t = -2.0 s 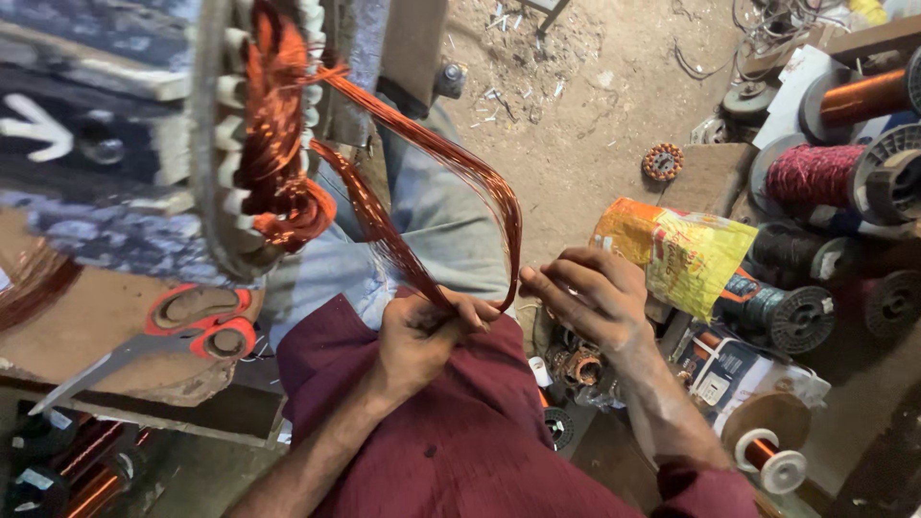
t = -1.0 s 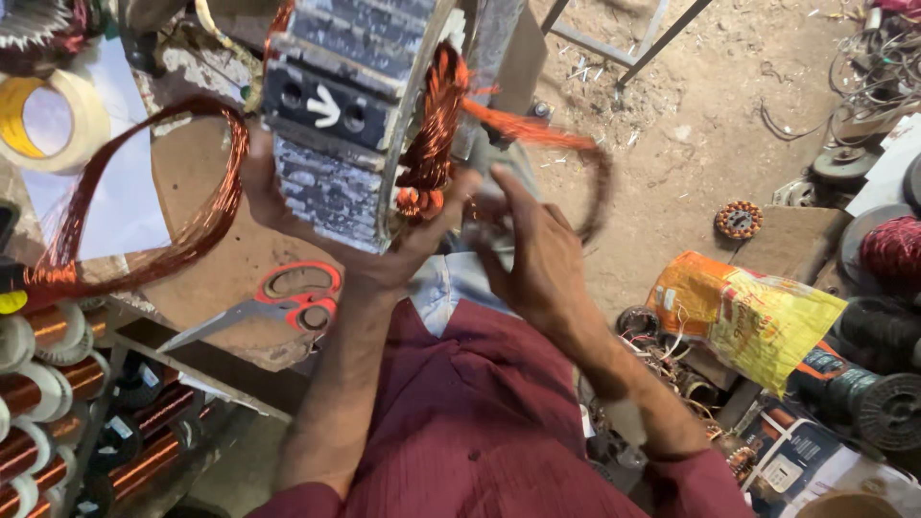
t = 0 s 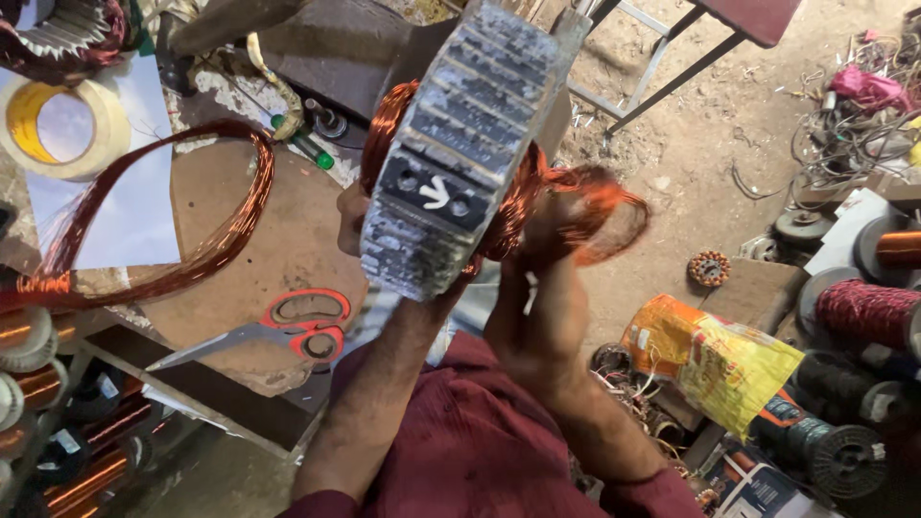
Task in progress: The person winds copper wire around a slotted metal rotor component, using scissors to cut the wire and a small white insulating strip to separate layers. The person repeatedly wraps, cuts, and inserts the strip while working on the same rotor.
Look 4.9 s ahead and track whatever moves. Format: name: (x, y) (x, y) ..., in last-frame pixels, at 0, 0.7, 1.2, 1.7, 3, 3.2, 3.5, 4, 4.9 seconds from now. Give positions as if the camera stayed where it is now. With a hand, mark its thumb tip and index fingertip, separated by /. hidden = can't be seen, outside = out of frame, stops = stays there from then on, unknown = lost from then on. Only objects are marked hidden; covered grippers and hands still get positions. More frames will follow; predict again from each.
finned metal motor stator: (458, 151) (441, 158) (440, 175) (440, 175) (366, 166) (361, 163) (365, 162) (346, 157) (347, 159)
copper wire coil: (590, 213) (614, 213) (536, 201) (535, 195) (491, 203) (488, 197) (494, 201) (489, 205) (514, 242)
left hand: (513, 213)/(438, 174) (389, 204)/(424, 167) (309, 161)/(327, 136) (369, 179)/(366, 135) (341, 154)/(321, 114) (337, 159)/(318, 99) (343, 155)/(333, 101) (340, 117)/(310, 112) (380, 131)/(363, 120)
right hand: (517, 246)/(539, 202) (497, 292)/(460, 233) (513, 286)/(515, 250) (486, 262)/(496, 220) (498, 198)/(513, 165) (499, 185)/(512, 156) (505, 198)/(516, 161) (508, 199)/(515, 165) (502, 171)/(512, 143)

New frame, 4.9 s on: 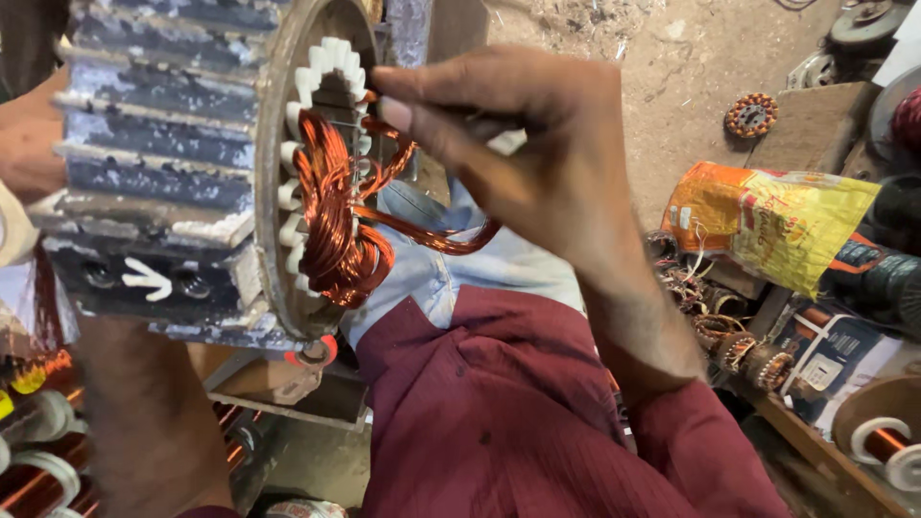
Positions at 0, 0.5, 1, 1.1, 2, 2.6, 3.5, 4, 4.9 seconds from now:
finned metal motor stator: (202, 165) (238, 160) (315, 147) (321, 142) (308, 164) (334, 135) (388, 101) (320, 133) (284, 112)
copper wire coil: (424, 209) (447, 193) (447, 193) (447, 193) (447, 193) (506, 129) (501, 158) (460, 144) (385, 117)
left hand: (236, 112)/(213, 104) (248, 66)/(233, 51) (272, 155)/(265, 125) (259, 152)/(250, 130) (241, 182)/(186, 133) (441, 164)/(394, 122) (443, 163)/(356, 138) (218, 193)/(240, 171) (215, 228)/(224, 173)
right hand: (392, 114)/(387, 74) (400, 140)/(361, 7) (449, 122)/(480, 50) (466, 195)/(470, 149) (646, 299)/(604, 201) (498, 203)/(489, 169) (540, 181)/(572, 76) (474, 116)/(440, 76) (432, 256)/(422, 193)

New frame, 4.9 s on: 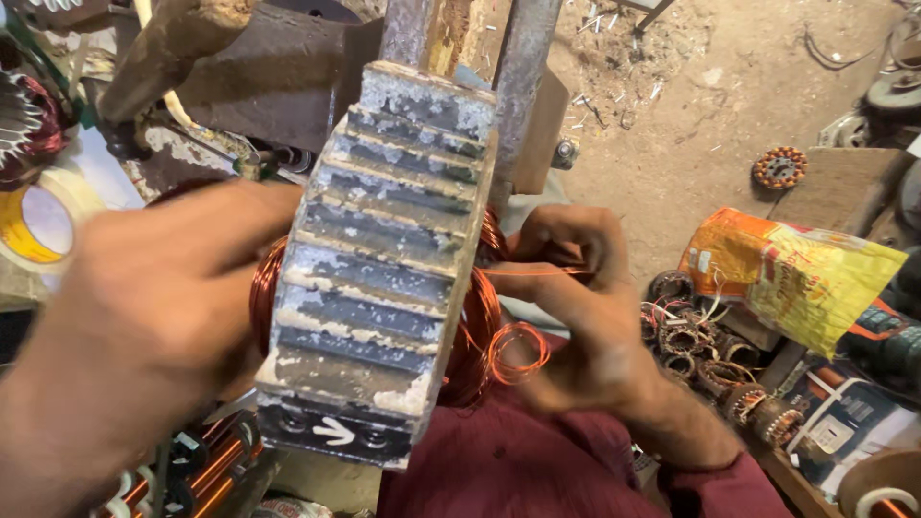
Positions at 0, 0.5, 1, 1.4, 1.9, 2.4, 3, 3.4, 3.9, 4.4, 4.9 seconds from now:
copper wire coil: (497, 245) (491, 239) (490, 233) (489, 229) (406, 232) (312, 235) stops
orange-handled scissors: (308, 377) (308, 377) (308, 377) (308, 377) (308, 377) (308, 377) (234, 391) (294, 362) (312, 353) (289, 366) (437, 354)
white insulating strip: hidden hidden hidden hidden hidden hidden hidden outside outside (57, 364) (164, 431)
left hand: (306, 302)/(322, 254) (353, 337)/(371, 262) (321, 261)/(302, 234) (291, 326)/(303, 275) (351, 264)/(323, 254) (209, 347)/(177, 337) (270, 314)/(250, 285) (7, 280)/outside unknown
right hand: (489, 326)/(490, 272) (518, 308)/(485, 284) (476, 308)/(486, 273) (482, 303)/(475, 271) (532, 267)/(537, 288) (430, 359)/(403, 353) (366, 367)/(321, 351) (368, 355)/(336, 342) (365, 349)/(344, 332) (352, 366)/(325, 344) (491, 381)/(486, 364)

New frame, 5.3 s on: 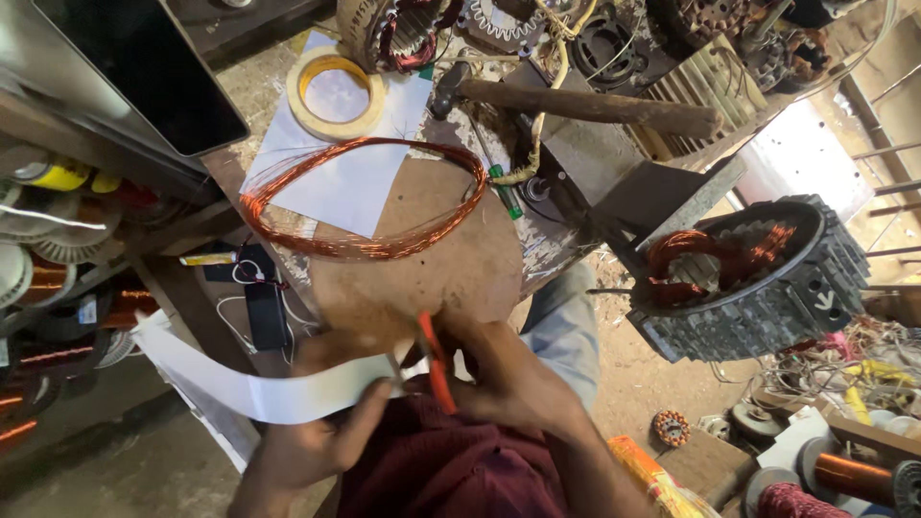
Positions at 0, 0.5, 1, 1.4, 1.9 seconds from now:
orange-handled scissors: (429, 363) (387, 353) (640, 275) (577, 244) (466, 457)
white insulating strip: (266, 391) (330, 360) (485, 254) (481, 258) (497, 226)
left hand: (379, 388)/(373, 364) (417, 447)/(414, 383) (361, 374)/(377, 361) (334, 373)/(325, 351) (363, 344)/(352, 320)
right hand: (436, 378)/(433, 342) (418, 412)/(428, 376) (528, 255)/(567, 249) (518, 268)/(538, 266) outside/(468, 463)

